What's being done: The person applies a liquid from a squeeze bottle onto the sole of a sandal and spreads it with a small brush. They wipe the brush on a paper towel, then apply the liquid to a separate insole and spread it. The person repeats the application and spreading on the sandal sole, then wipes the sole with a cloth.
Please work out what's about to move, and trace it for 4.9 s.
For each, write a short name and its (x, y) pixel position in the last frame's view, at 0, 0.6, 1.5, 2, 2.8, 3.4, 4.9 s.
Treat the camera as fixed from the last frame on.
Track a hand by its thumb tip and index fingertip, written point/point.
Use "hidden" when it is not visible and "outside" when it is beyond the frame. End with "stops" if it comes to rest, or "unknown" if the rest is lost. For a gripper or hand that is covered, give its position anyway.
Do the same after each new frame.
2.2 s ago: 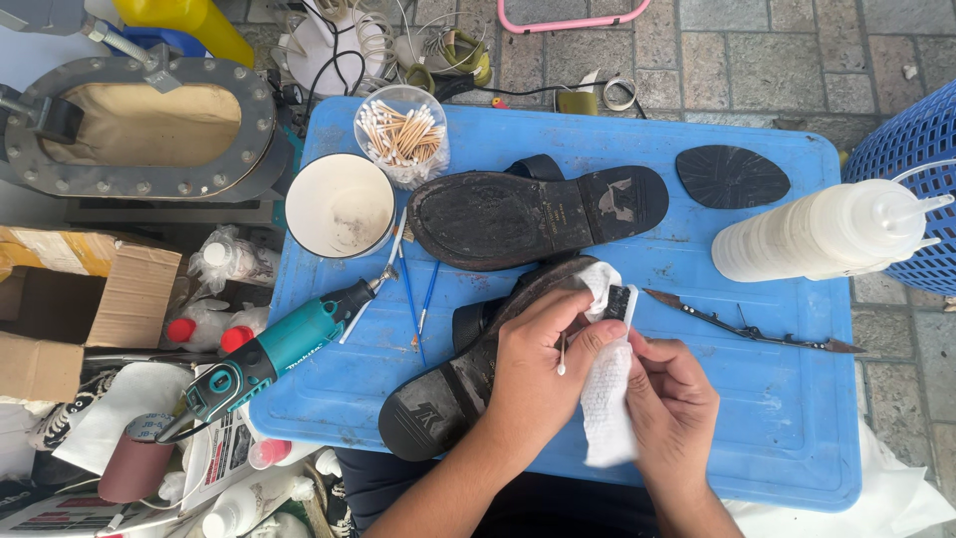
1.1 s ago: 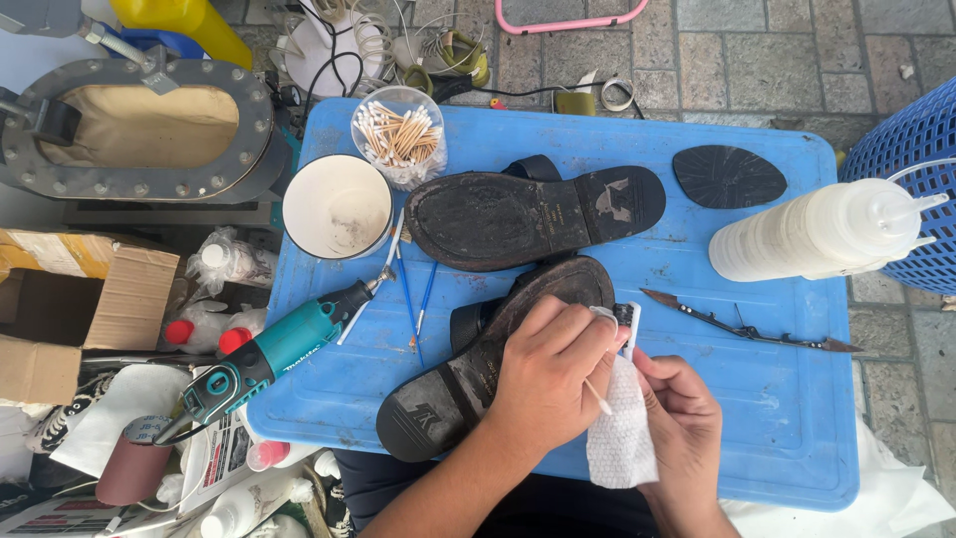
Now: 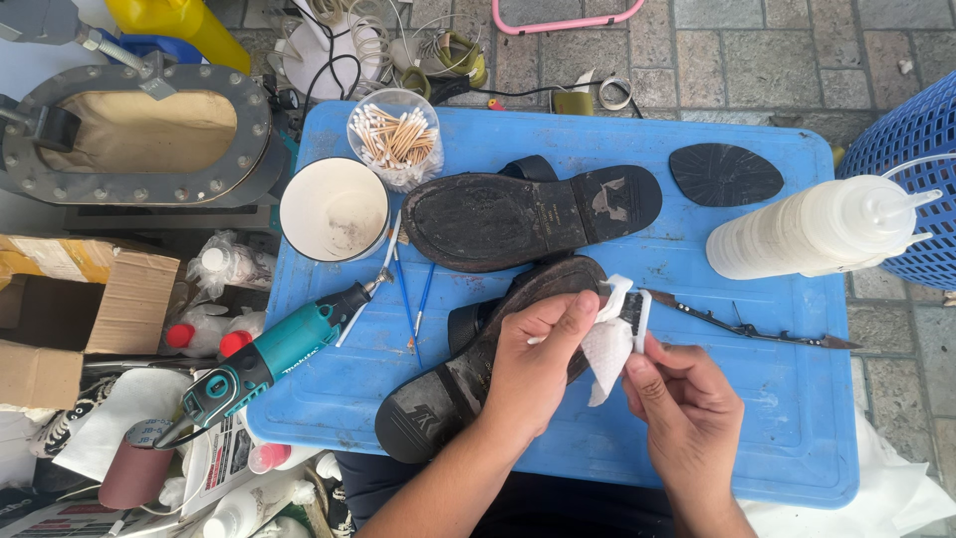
small white brush with black bristles: (639, 341) (625, 348) (651, 327) (623, 317) (617, 309) (559, 282) hidden
white paper towel: (608, 341) (601, 348) (612, 370) (622, 366) (607, 352) (530, 261) (401, 162)
cotton swab: (538, 339) (561, 337) (533, 329) (554, 334) (545, 322) (438, 315) hidden
left hand: (594, 308)/(615, 305) (599, 312)/(614, 320) (579, 305)/(584, 303) (604, 309)/(613, 309) (591, 291)/(604, 295) (474, 274)/(491, 252) outside
right hand: (637, 364)/(639, 344) (640, 364)/(630, 357) (663, 348)/(655, 338) (621, 358)/(627, 339) (634, 337)/(625, 327) (525, 269)/(520, 257) (639, 89)/(629, 77)

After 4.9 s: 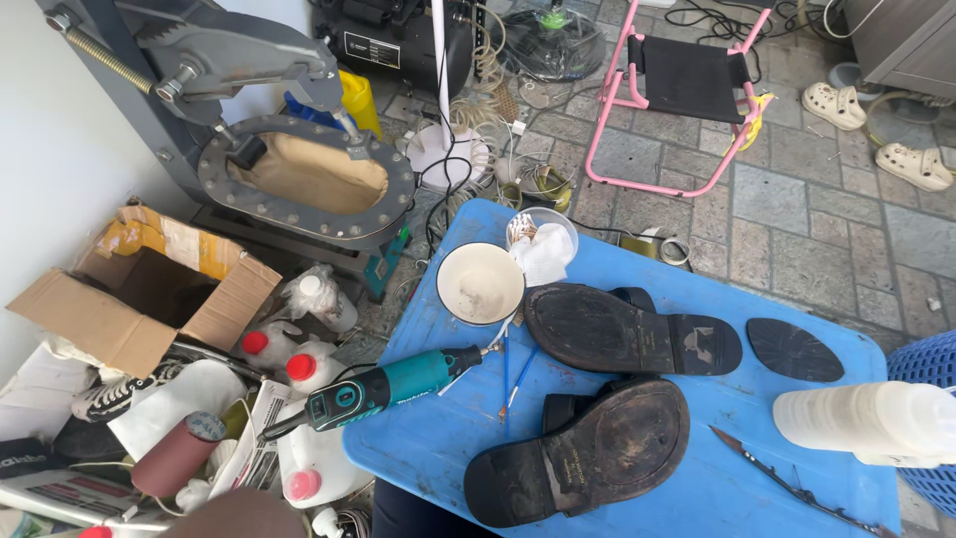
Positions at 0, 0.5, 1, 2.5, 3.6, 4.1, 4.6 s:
large translucent squeeze bottle: (863, 420) (863, 420) (863, 420) (849, 450) outside outside outside
black oval rubber sole pad: (793, 350) (793, 350) (793, 350) (793, 350) (785, 328) (764, 336) (808, 483)
left hand: (255, 428)/(242, 383) (222, 472)/(178, 413) (518, 436)/(470, 346) (885, 521)/(880, 413) (781, 350)/(783, 291) (762, 362)/(770, 308) (792, 465)/(810, 423)
right hand: (809, 254)/(800, 243) (757, 276)/(764, 259) outside (833, 515)/(752, 522) outside outside outside

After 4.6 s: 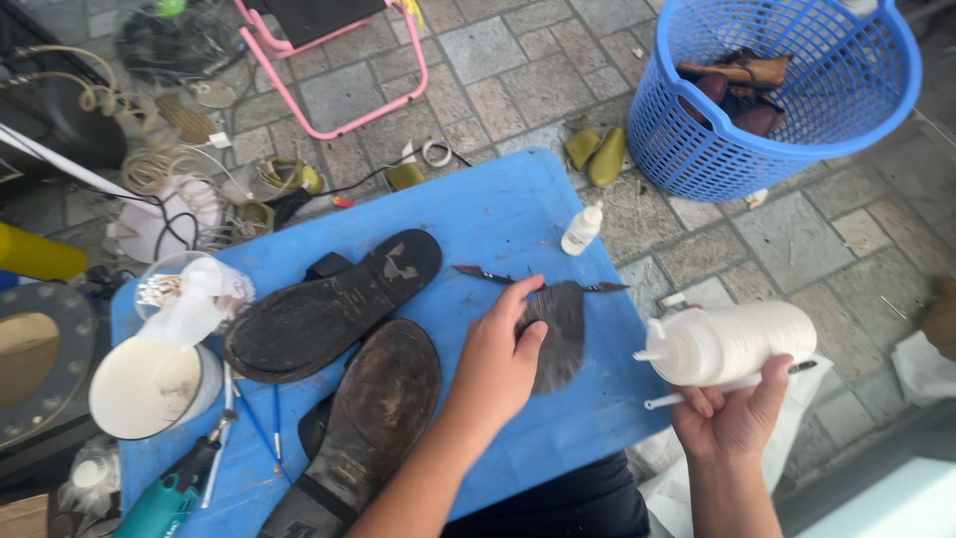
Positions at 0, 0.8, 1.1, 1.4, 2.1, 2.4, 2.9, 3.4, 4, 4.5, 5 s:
small white brush with black bristles: (729, 386) (732, 357) (718, 356) (717, 354) (714, 355) (714, 357) (711, 355) (702, 345) (697, 339) (727, 351) (756, 396)
large translucent squeeze bottle: (732, 342) (671, 316) (662, 316) (659, 312) (657, 315) (657, 316) (656, 314) (651, 306) (645, 301) (666, 313) (690, 354)
black oval rubber sole pad: (551, 336) (559, 371) stops
left hand: (541, 327)/(535, 281) (553, 435)/(544, 400) (552, 437)/(545, 402) (550, 433)/(543, 401) (548, 429)/(541, 401) stops
right hand: (796, 355)/(721, 314) (661, 337)/(677, 299) (644, 335)/(665, 295) (640, 331)/(661, 295) (637, 338)/(666, 291) (636, 340)/(671, 290) (636, 338)/(671, 289) (627, 339)/(657, 294) (625, 324)/(661, 279) (648, 336)/(686, 288) (671, 377)/(711, 328)

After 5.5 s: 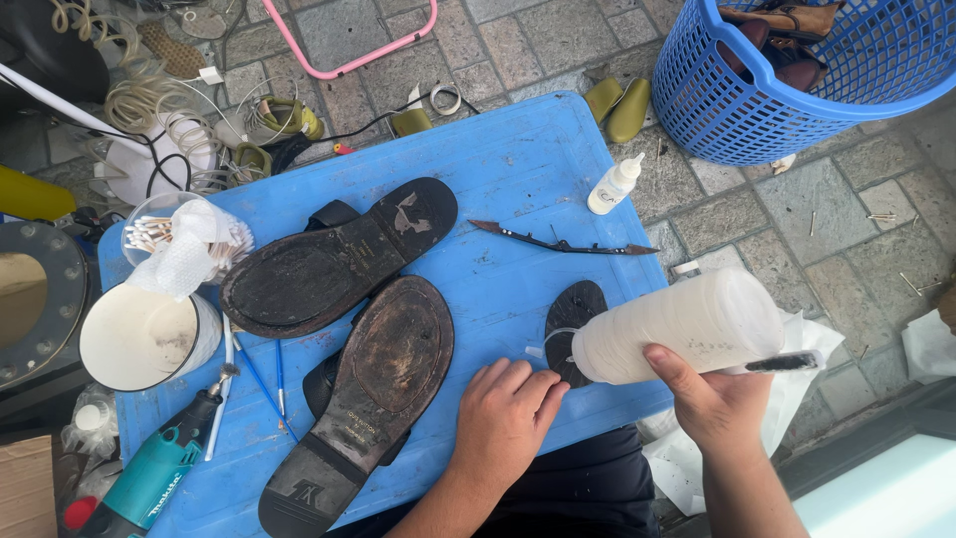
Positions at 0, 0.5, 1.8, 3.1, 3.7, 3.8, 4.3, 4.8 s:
small white brush with black bristles: (742, 368) (729, 332) (691, 342) (554, 289) (612, 331) (624, 317) (652, 319) (623, 343)
large translucent squeeze bottle: (677, 327) (675, 289) (672, 288) (511, 120) stops
black oval rubber sole pad: (577, 333) (577, 333) (577, 333) hidden (581, 343) (582, 343) (590, 340) (589, 349)
left hand: (566, 388)/(552, 382) (565, 388)/(553, 382) (566, 391)/(550, 383) (561, 390)/(542, 370) (565, 404)/(547, 359) (565, 401)/(546, 359) (597, 403)/(571, 360) (591, 288)/(579, 286)
right hand: (656, 352)/(693, 305) (650, 309)/(686, 264) (745, 282)/(686, 282) (579, 284)/(548, 284) (628, 350)/(627, 341) (629, 336)/(629, 328) (645, 334)/(647, 328) (630, 358)/(632, 349)

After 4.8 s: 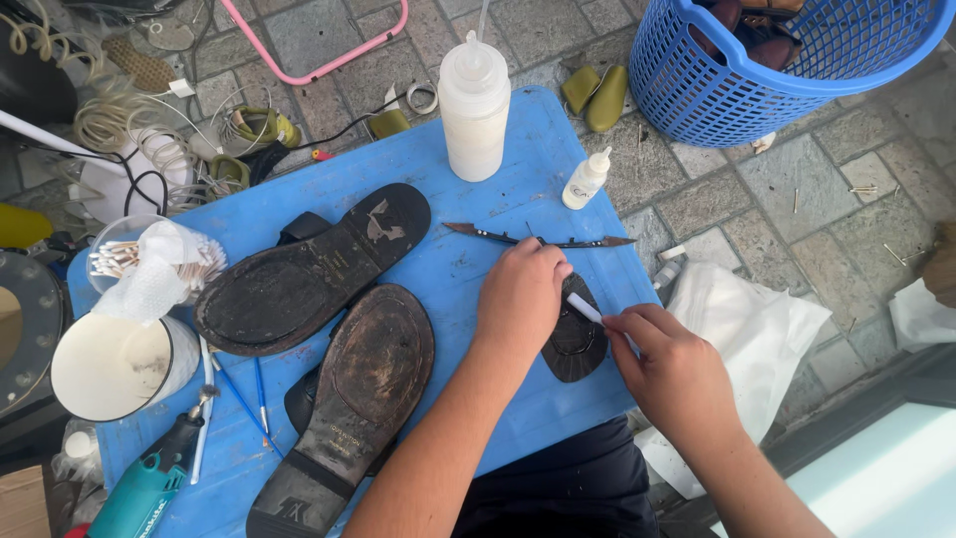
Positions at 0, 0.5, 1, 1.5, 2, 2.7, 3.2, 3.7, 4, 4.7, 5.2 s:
small white brush with black bristles: (603, 320) (627, 328) (641, 337) (643, 354) (618, 367) (620, 338) (627, 327) (621, 313) (598, 327) (622, 304) (628, 312)
black oval rubber sole pad: (572, 329) (571, 341) (569, 356) (577, 360) (575, 366) (577, 328) (579, 321) (543, 311) (550, 310) (561, 323) (549, 328)
left hand: (569, 268)/(558, 266) (532, 306)/(522, 316) (520, 343)/(517, 355) (587, 405)/(553, 326) (591, 404)/(533, 316) (608, 409)/(532, 313) (594, 389)/(577, 250) (598, 343)/(492, 257) (584, 387)/(510, 251) (569, 369)/(530, 285) (563, 365)/(501, 306)
right hand: (612, 334)/(613, 324) (630, 341)/(630, 332) (637, 352)/(639, 344) (643, 377)/(644, 365) (634, 378)/(636, 366) (626, 352)/(627, 339) (639, 337)/(639, 328) (628, 328)/(630, 316) (601, 338)/(599, 327) (618, 317)/(617, 310) (621, 336)/(621, 327)

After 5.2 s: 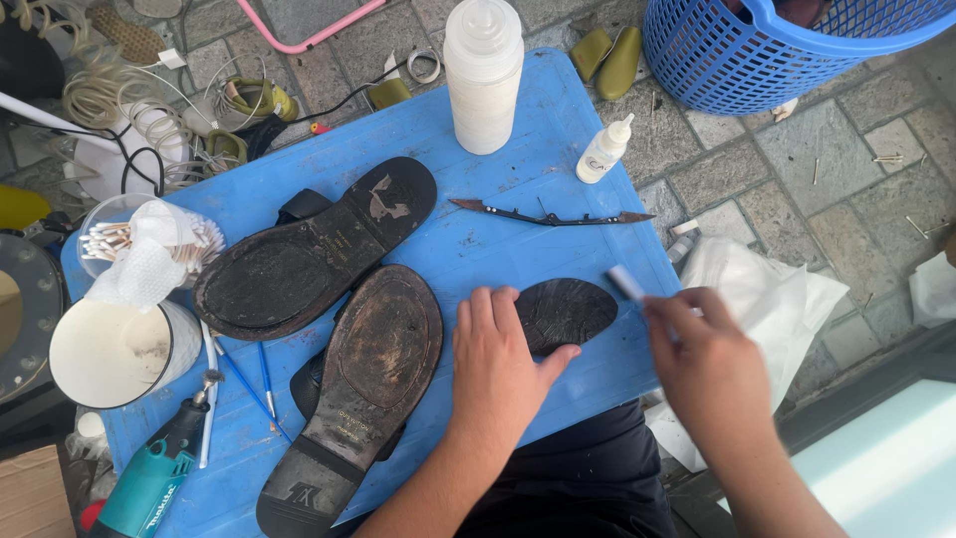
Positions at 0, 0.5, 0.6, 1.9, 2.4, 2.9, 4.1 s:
small white brush with black bristles: (645, 300) (619, 327) (673, 296) (614, 334) (599, 360) (627, 330) (604, 331)
black oval rubber sole pad: (562, 315) (562, 320) (568, 322) (574, 349) (555, 337) (548, 336) (539, 325)
left hand: (576, 353)/(513, 292) (580, 361)/(505, 315) (586, 365)/(511, 334) (591, 411)/(562, 286) (590, 395)/(527, 290) (593, 378)/(510, 291) (558, 362)/(497, 294)
right hand: (637, 324)/(637, 315) (628, 338)/(629, 327) (665, 311)/(665, 300) (623, 353)/(618, 337) (614, 378)/(611, 360) (626, 351)/(626, 337) (620, 341)/(618, 329)

